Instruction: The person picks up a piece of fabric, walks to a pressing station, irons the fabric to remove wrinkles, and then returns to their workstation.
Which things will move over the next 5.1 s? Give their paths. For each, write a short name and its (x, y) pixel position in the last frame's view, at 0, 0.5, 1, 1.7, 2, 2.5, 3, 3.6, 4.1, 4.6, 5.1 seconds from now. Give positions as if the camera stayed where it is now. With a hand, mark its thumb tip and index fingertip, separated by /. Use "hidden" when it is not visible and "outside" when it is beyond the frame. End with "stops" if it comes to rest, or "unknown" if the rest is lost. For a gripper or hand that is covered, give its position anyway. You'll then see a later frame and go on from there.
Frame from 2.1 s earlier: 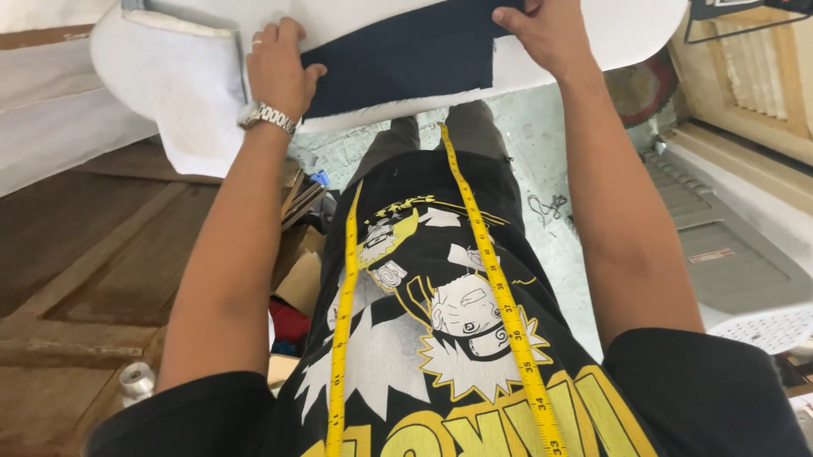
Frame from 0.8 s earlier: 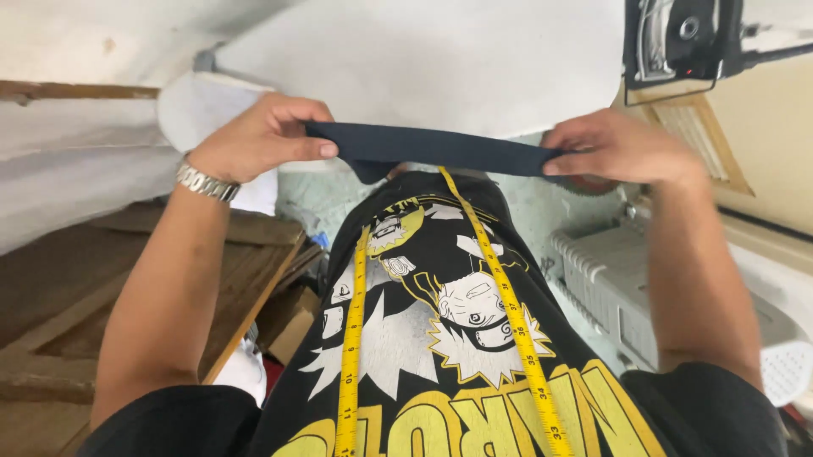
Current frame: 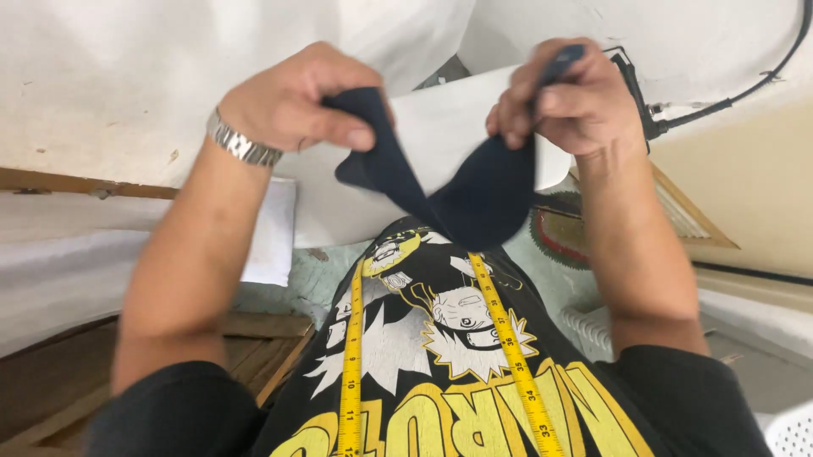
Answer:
navy fabric piece: (455, 203) (440, 189) (447, 192) (452, 197) (433, 160) (371, 94) (410, 102) (493, 103) (524, 107) (512, 122) (510, 123)
left hand: (365, 143)/(378, 138) (421, 151)/(442, 127) (425, 189)/(429, 191) (444, 198)/(398, 166) (435, 151)/(439, 165) (384, 125)/(390, 106) (416, 123)/(411, 159) (462, 119)/(456, 102) (494, 118)/(494, 108) (492, 143)/(493, 161) (487, 143)/(488, 134)
right hand: (547, 105)/(528, 95) (478, 159)/(461, 148) (466, 171)/(450, 174) (461, 200)/(455, 159) (453, 107)/(466, 97) (435, 83)/(417, 82) (407, 91)/(403, 93) (490, 104)/(495, 104) (517, 105)/(511, 105) (486, 129)/(485, 124) (491, 88)/(480, 90)

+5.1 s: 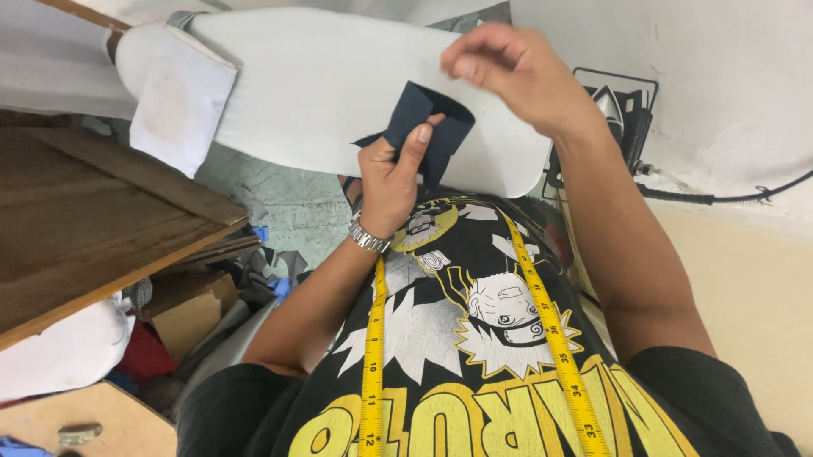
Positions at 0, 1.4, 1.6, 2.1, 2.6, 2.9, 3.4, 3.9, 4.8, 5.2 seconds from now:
navy fabric piece: (426, 127) (376, 26) (368, 5) (390, 125) (412, 127) (403, 128) stops
chrome and black iron: (612, 121) (612, 121) (612, 121) (612, 121) (612, 121) (612, 121) (584, 125) (454, 99) (423, 90) (402, 81)
left hand: (426, 131)/(438, 119) (372, 103)/(395, 89) (334, 94)/(362, 75) (295, 80)/(322, 80) (369, 111)/(371, 92) (404, 140)/(392, 100) (426, 138)/(416, 98) (416, 138)/(403, 102) (394, 123)/(373, 92) (372, 131)/(345, 105)
right hand: (456, 69)/(448, 64) outside outside (454, 129)/(457, 130) (484, 140)/(487, 119) (640, 115)/(661, 103) (617, 106)/(631, 124) (449, 107)/(483, 111) (413, 108)/(450, 102) (406, 91)/(435, 83)

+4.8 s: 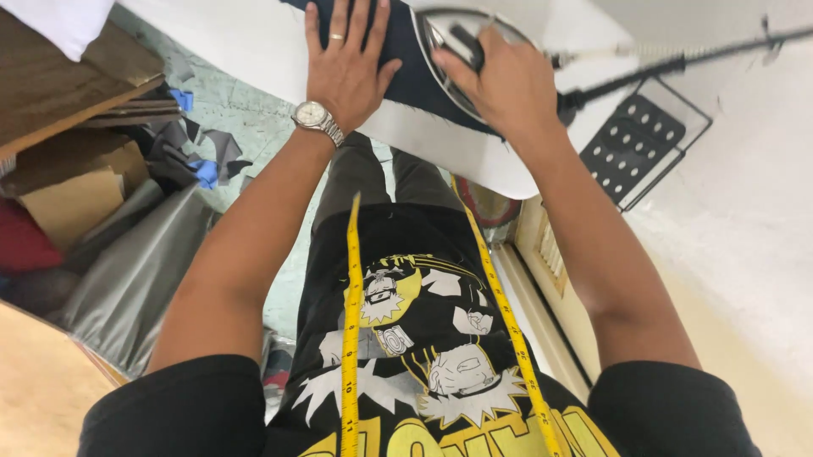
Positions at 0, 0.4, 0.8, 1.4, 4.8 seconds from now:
chrome and black iron: (473, 63) (446, 40) (394, 43) outside (532, 63)
white folded pressing cloth: (61, 19) (61, 19) (61, 19) hidden (392, 5)
left hand: (402, 55)/outside (368, 56)/(338, 1) (371, 85)/(345, 32) (377, 115)/(360, 72) (322, 60)/outside
right hand: (439, 56)/(486, 61) (439, 31)/(478, 25) (392, 44)/(440, 30) outside (470, 71)/(516, 71)

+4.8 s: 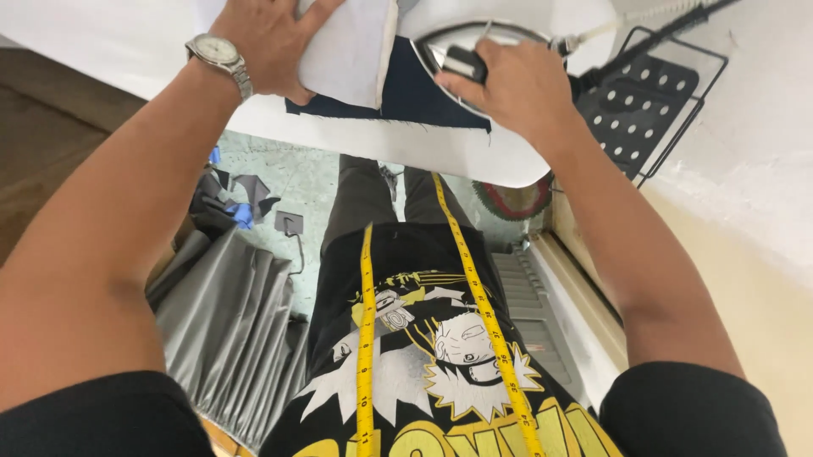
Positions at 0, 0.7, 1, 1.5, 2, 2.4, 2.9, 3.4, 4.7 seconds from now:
chrome and black iron: (483, 66) (480, 97) (473, 122) (564, 236) (551, 158) (477, 95) (460, 98) (456, 137) (500, 160)
white folded pressing cloth: (333, 48) (365, 46) (357, 42) (444, 78) (380, 45) (283, 43) (268, 38) (355, 12) (407, 44)
left hand: (306, 104)/outside (335, 107)/outside (332, 103)/outside (426, 132)/(481, 36) (368, 114)/outside (296, 111)/outside (279, 111)/outside (358, 90)/outside (385, 112)/outside
right hand: (440, 83)/(489, 71) (439, 117)/(480, 115) (431, 139)/(471, 133) (562, 212)/(564, 226) (553, 123)/(544, 145) (458, 66)/(479, 93) (427, 82)/(466, 105) (407, 156)/(448, 158) (460, 159)/(488, 170)

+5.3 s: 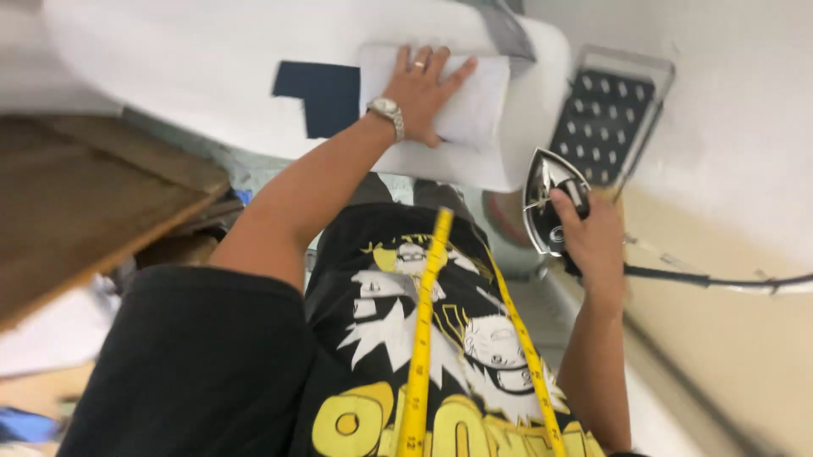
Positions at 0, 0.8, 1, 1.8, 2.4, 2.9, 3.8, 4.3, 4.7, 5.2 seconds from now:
chrome and black iron: (559, 206) (270, 79) (265, 73) (366, 89) (373, 95) (432, 79) (464, 147) (601, 121) (592, 124) (591, 126)
white folded pressing cloth: (438, 95) (227, 95) (167, 94) (254, 72) (231, 70) (305, 70) (317, 57) (411, 88) (368, 86) (203, 60)
right hand: (548, 191)/(566, 206) (245, 73)/(292, 58) (242, 83)/(290, 73) (352, 81)/(400, 99) (340, 128)/(386, 116) (409, 80)/(453, 89) (429, 161)/(463, 155) (621, 82)/(644, 103) (631, 73)/(641, 94) (443, 99)/(458, 78)

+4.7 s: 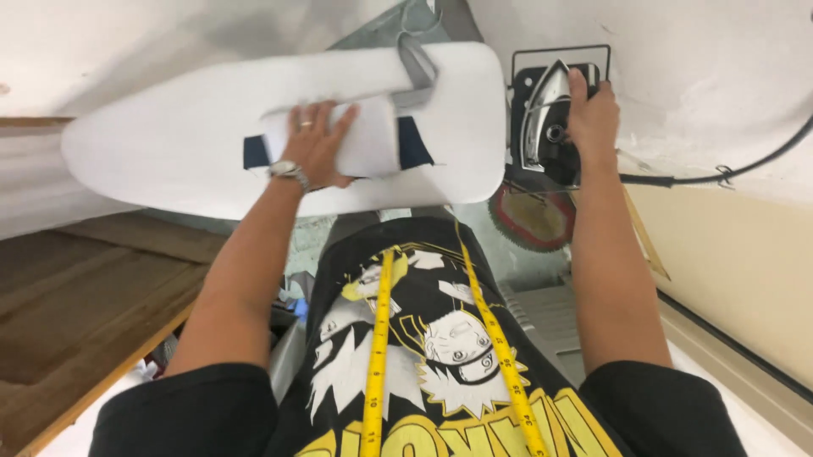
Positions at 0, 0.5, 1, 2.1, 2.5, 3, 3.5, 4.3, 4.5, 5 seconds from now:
navy fabric piece: (409, 142) (409, 142) (344, 156) (347, 132) (347, 132) (347, 132) (367, 130) (416, 216) (499, 358) outside
white folded pressing cloth: (337, 140) (173, 155) (175, 171) stops
left hand: (347, 182)/(350, 103) (221, 193)/(162, 127) (278, 154)/(271, 123) (374, 196)/(353, 157) (348, 196)/(317, 168) (311, 171)/(275, 158) (294, 161)/(279, 166) (350, 236)/(367, 183) (406, 362)/(413, 326) outside
right hand: (573, 66)/(593, 82) (409, 134)/(417, 113) (409, 135)/(415, 123) (410, 185)/(416, 143) (429, 187)/(434, 144) (568, 171)/(612, 124) (549, 169)/(592, 126) (363, 219)/(384, 185) (500, 369)/(528, 358) outside

